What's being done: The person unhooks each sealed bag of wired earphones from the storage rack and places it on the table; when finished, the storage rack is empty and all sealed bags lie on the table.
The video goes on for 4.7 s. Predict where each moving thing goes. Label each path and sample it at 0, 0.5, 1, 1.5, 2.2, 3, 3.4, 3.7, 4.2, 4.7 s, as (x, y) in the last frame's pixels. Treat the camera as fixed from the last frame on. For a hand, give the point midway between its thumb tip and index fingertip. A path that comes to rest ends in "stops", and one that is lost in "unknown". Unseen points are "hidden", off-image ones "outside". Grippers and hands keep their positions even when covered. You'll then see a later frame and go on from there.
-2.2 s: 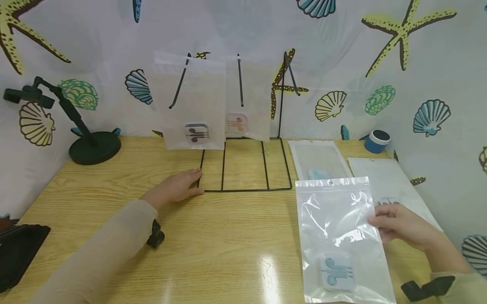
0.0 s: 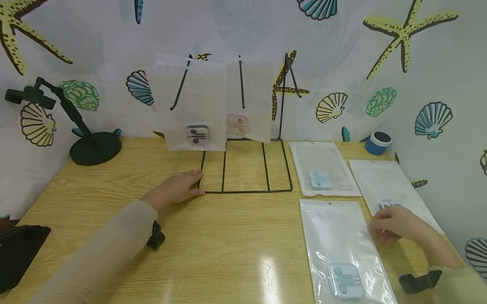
right hand: (343, 220) (331, 187) (306, 161) (281, 130) (260, 107) (251, 96) (249, 100) (248, 101) (248, 107) (251, 112)

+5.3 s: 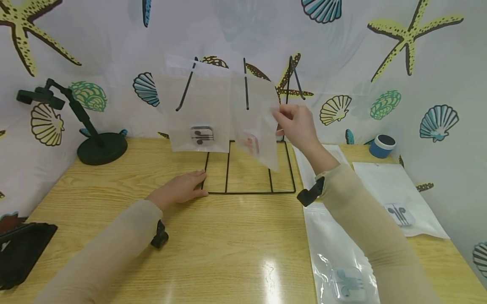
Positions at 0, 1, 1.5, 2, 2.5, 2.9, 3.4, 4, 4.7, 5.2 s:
sealed bag with pink earphones: (253, 119) (256, 135) (258, 144) (261, 151) (263, 158) (267, 181) (267, 212) (268, 230) (269, 242) (268, 247)
right hand: (260, 122) (261, 132) (264, 139) (268, 145) (274, 154) (279, 170) (280, 195) (281, 205) (278, 212) (277, 216)

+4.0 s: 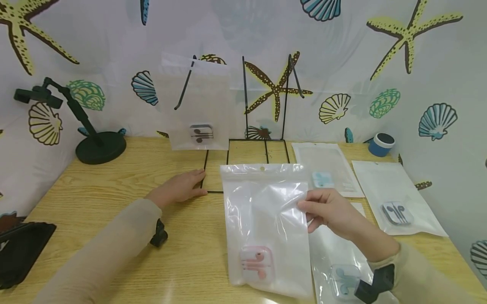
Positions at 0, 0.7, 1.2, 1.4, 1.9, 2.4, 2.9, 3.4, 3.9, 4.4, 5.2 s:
sealed bag with pink earphones: (267, 229) (268, 240) (267, 246) stops
right hand: (280, 204) (278, 210) (276, 215) (276, 217) (276, 215) (276, 216) (276, 216) (275, 214) (279, 209) (284, 186) (269, 182)

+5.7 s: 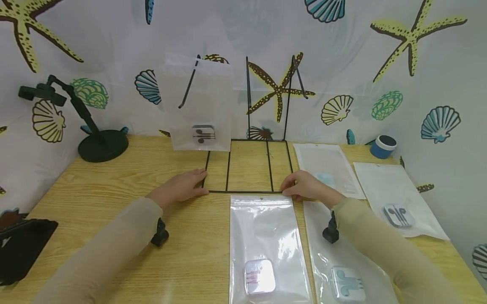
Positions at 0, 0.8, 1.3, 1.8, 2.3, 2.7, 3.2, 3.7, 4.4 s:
sealed bag with black earphones: (198, 108) (198, 108) (198, 108) (198, 108) (199, 108) (197, 109) (196, 113) (195, 118) (193, 128)
left hand: (199, 178) (189, 147) (161, 119) (160, 114) (163, 112) (167, 114) (167, 116) (164, 119) (160, 127)

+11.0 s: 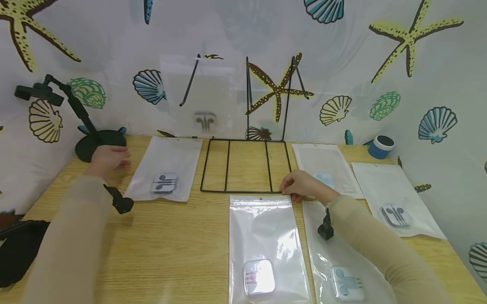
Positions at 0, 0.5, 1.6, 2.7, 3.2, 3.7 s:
sealed bag with black earphones: (198, 98) (198, 98) (198, 99) (198, 105) (198, 108) (196, 115)
left hand: (128, 151) (141, 117) (167, 104) (166, 108) (167, 109) (165, 114)

